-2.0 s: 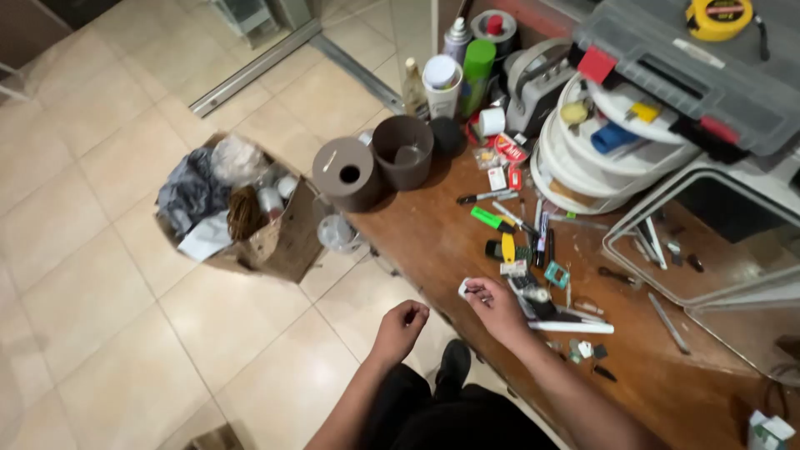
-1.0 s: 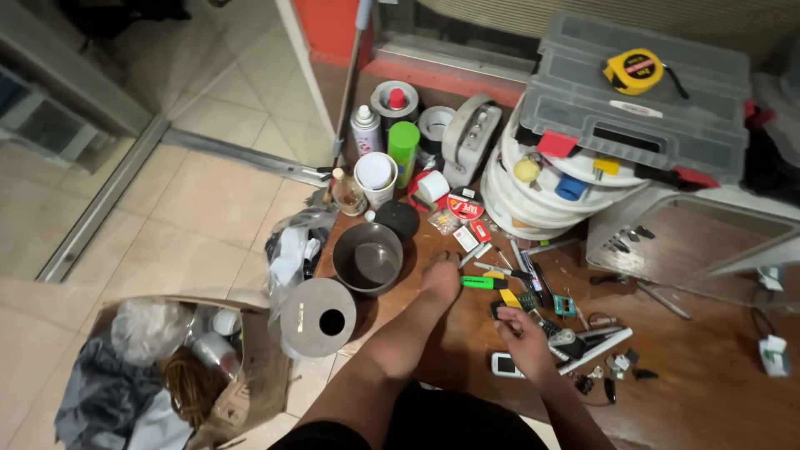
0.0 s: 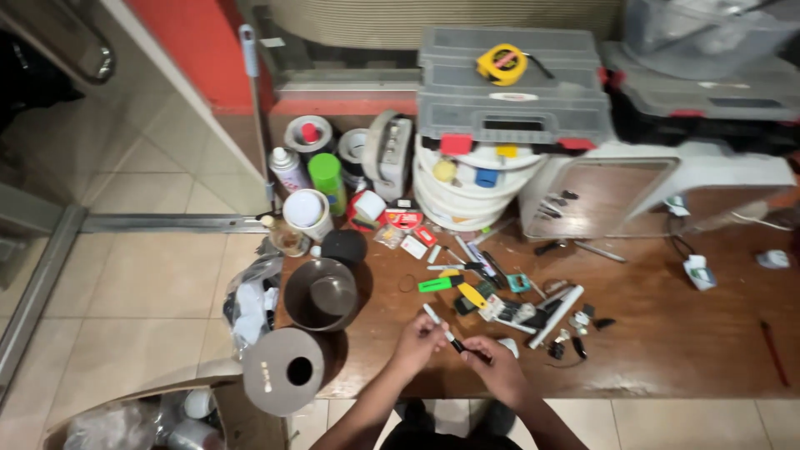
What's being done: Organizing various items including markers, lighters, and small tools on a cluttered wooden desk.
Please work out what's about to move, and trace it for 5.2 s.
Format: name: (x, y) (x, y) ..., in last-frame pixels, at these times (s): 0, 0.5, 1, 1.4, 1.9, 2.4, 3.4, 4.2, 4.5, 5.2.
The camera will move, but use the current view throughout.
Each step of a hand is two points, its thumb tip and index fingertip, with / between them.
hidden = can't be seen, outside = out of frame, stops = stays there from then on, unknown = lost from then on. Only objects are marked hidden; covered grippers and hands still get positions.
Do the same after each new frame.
white marker with black cap: (442, 328) (582, 382) outside outside outside outside outside outside stops
left hand: (444, 326)/(443, 328) (558, 351)/(558, 346) (751, 449)/(744, 449) outside outside outside outside outside outside outside
right hand: (464, 356)/(464, 348) (592, 409)/(589, 396) outside outside outside outside outside outside outside (615, 427)/(602, 418)

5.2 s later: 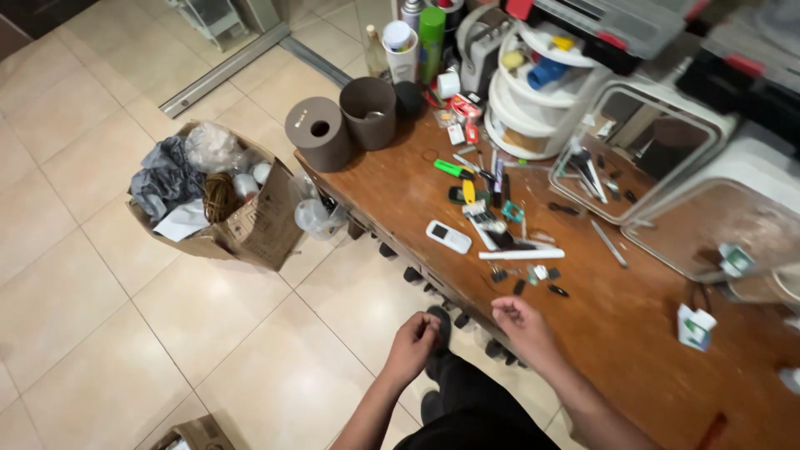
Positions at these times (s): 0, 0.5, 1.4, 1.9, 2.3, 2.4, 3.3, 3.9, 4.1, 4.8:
white marker with black cap: (472, 167) (472, 167) (466, 163) (450, 172) (487, 236) (492, 258) outside outside outside outside
left hand: (434, 324)/(439, 328) (421, 231)/(423, 232) (410, 190)/(414, 190) (428, 166)/(438, 165) (489, 226)/(495, 228) (496, 245)/(505, 247) outside outside outside outside
right hand: (495, 313)/(492, 306) (486, 190)/(487, 182) (481, 178)/(483, 167) (454, 195)/(453, 190) (479, 275)/(479, 269) (484, 297)/(485, 292) outside outside outside outside

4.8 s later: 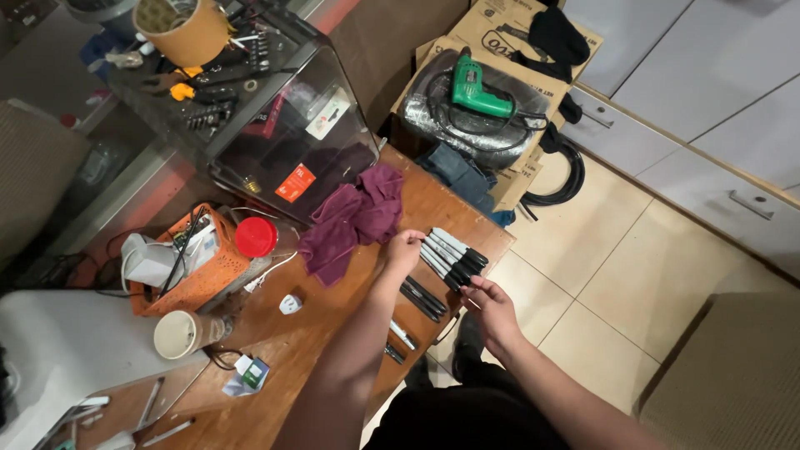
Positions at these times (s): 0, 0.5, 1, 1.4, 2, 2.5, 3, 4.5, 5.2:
left hand: (418, 240)/(422, 238) (415, 243)/(419, 238) (383, 317)/(382, 311) outside outside outside outside outside outside
right hand: (472, 291)/(472, 281) (471, 290)/(471, 282) (435, 328)/(431, 317) (359, 410)/(355, 404) outside outside outside outside outside

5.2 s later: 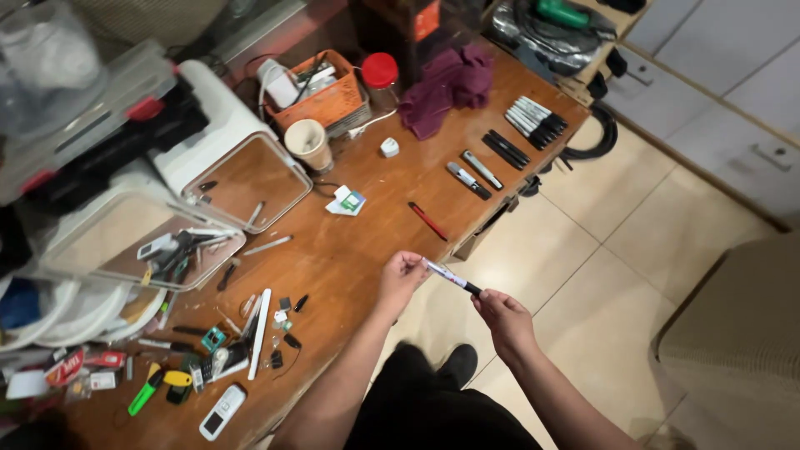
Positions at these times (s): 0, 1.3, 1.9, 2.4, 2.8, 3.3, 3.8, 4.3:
purple-labelled marker with black cap: (451, 276) (450, 192) (433, 196) stops
left hand: (423, 262)/(421, 261) (434, 169)/(431, 167) (407, 192)/(406, 184) (368, 326)/(368, 329) (309, 410)/(326, 422) outside outside (183, 441)/(187, 437)
right hand: (488, 294)/(486, 294) (468, 208)/(471, 200) (468, 228)/(467, 219) (408, 280)/(399, 275) (348, 358)/(341, 354) (261, 388)/(255, 381) (198, 369)/(186, 354) (179, 370)/(162, 365)

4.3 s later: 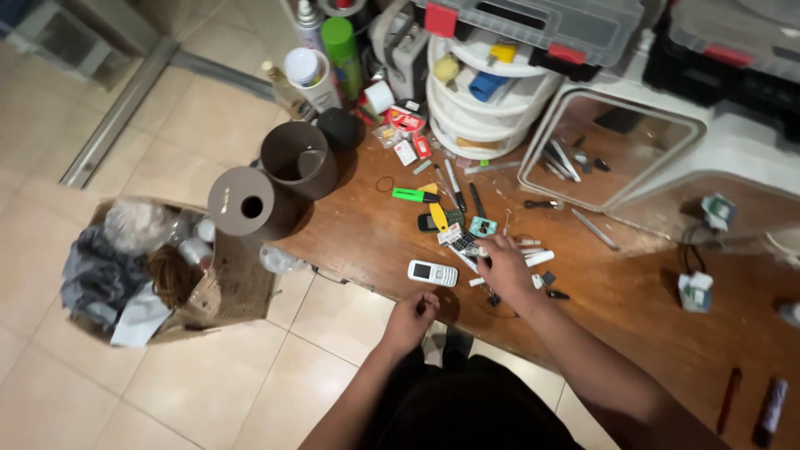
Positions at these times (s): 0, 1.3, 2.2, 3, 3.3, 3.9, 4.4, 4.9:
small white tube: (480, 250) (630, 390) (688, 334) stops
long flat white stick: (526, 262) (526, 262) (526, 262) (526, 262) (526, 262) (532, 268) (619, 356) outside
left hand: (433, 306)/(435, 304) (654, 388)/(646, 383) (696, 340)/(701, 334) (551, 346)/(551, 338) (503, 315)/(502, 306) (467, 291)/(467, 282) (604, 372)/(604, 361) outside
right hand: (480, 261)/(477, 244) (644, 411)/(657, 404) (725, 351)/(731, 340) (581, 352)/(585, 340) (539, 295)/(534, 280) (525, 280)/(519, 267) (615, 369)/(610, 356) outside

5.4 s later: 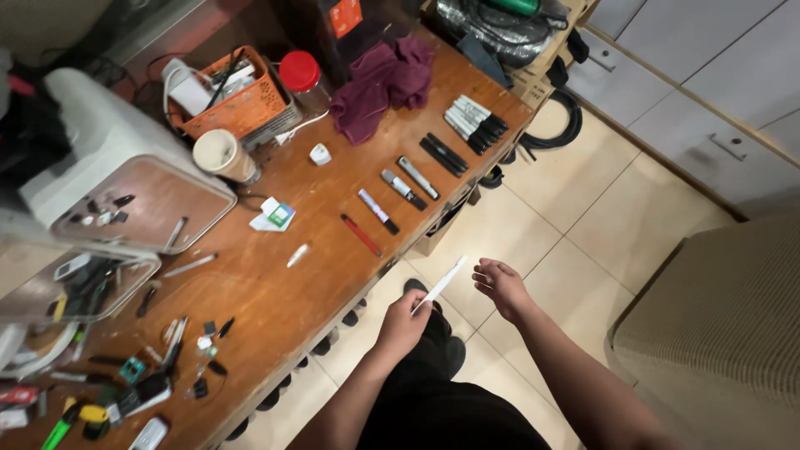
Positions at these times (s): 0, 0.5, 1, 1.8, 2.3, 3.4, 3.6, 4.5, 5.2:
long flat white stick: (440, 284) (434, 247) (440, 244) (449, 228) (457, 213) (474, 202) (460, 198) (460, 198) hidden
wooden desk drawer: (472, 194) (472, 194) (472, 194) (457, 190) (463, 192) (488, 216) (489, 215) (472, 203) (454, 191)
left hand: (430, 302)/(427, 299) (426, 267)/(422, 267) (433, 272)/(429, 270) (440, 262)/(435, 263) (448, 251)/(442, 251) (448, 238)/(449, 232) (463, 247)/(461, 249) (454, 240)/(451, 236) (433, 220)/(429, 215)
right hand: (487, 262)/(481, 261) (469, 200)/(464, 203) (472, 180)/(465, 189) (464, 181)/(460, 191) (466, 188)/(471, 201) (500, 211)/(496, 220) (501, 209)/(497, 219) (487, 197)/(480, 207) (470, 178)/(464, 190)

